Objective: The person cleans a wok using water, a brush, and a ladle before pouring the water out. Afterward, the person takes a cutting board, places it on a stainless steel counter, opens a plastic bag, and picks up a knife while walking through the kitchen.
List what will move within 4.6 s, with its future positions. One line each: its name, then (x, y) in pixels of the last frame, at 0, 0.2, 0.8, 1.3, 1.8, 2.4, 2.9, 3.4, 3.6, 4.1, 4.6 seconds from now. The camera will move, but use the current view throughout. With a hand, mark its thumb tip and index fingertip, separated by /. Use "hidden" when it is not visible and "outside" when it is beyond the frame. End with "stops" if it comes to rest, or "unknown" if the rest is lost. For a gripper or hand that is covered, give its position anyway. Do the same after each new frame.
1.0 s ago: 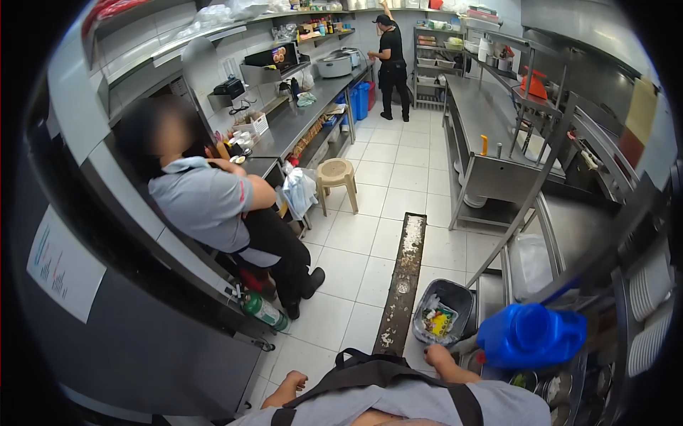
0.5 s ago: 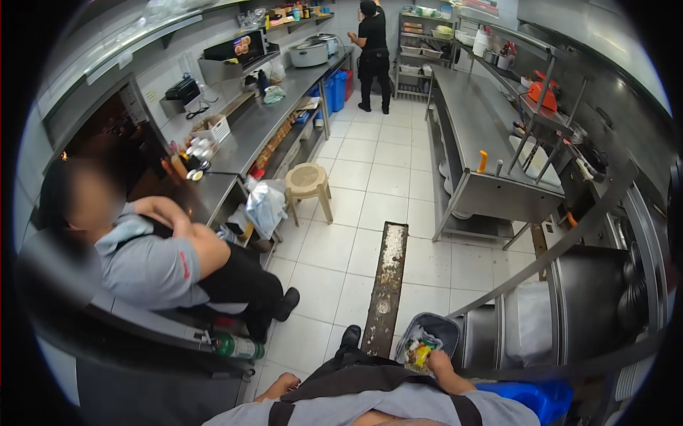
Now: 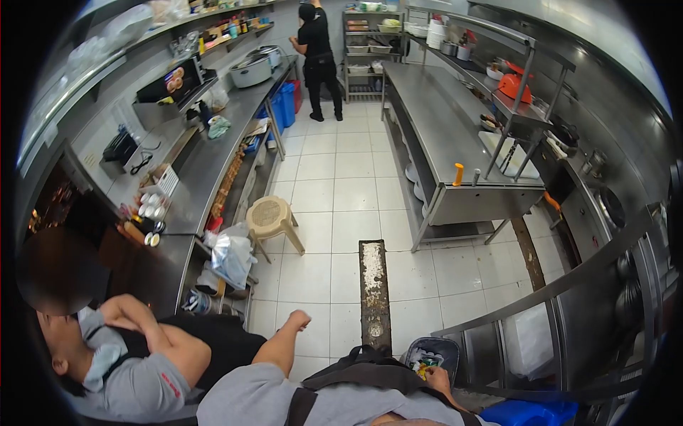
knife with orange handle: (458, 179) (458, 179) (458, 179) (455, 177) (475, 158) (497, 261) (489, 315) (449, 400) outside outside outside
left hand: (307, 322)/(306, 325) (343, 299)/(343, 300) (323, 284)/(327, 284) (449, 184)/(449, 179) (480, 158)/(479, 155) (488, 256)/(495, 258) (479, 313)/(484, 319) (440, 394)/(442, 403) (425, 425)/outside outside outside
right hand: (426, 372)/(427, 370) (435, 373)/(436, 374) (451, 309)/(453, 311) (431, 319)/(431, 321) (383, 339)/(382, 339) (434, 361)/(432, 363) (371, 352)/(368, 352) (332, 360)/(331, 361) (312, 380)/(312, 380) outside outside

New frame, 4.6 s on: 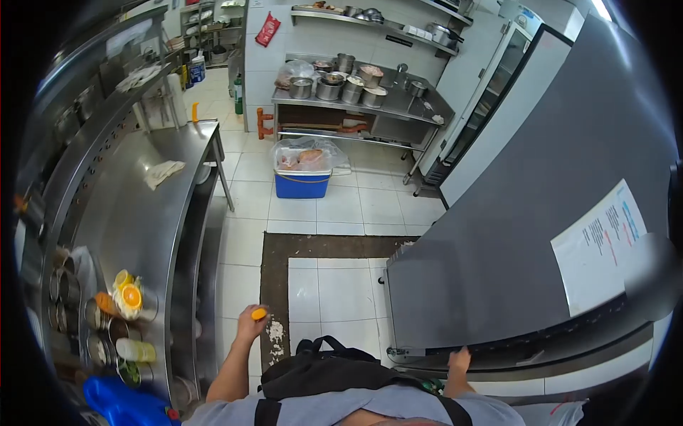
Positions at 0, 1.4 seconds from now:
knife with orange handle: (264, 312) (414, 117)
left hand: (269, 318)/(266, 309) (404, 124)/(411, 119)
right hand: (451, 356)/(456, 353) (413, 125)/(412, 126)

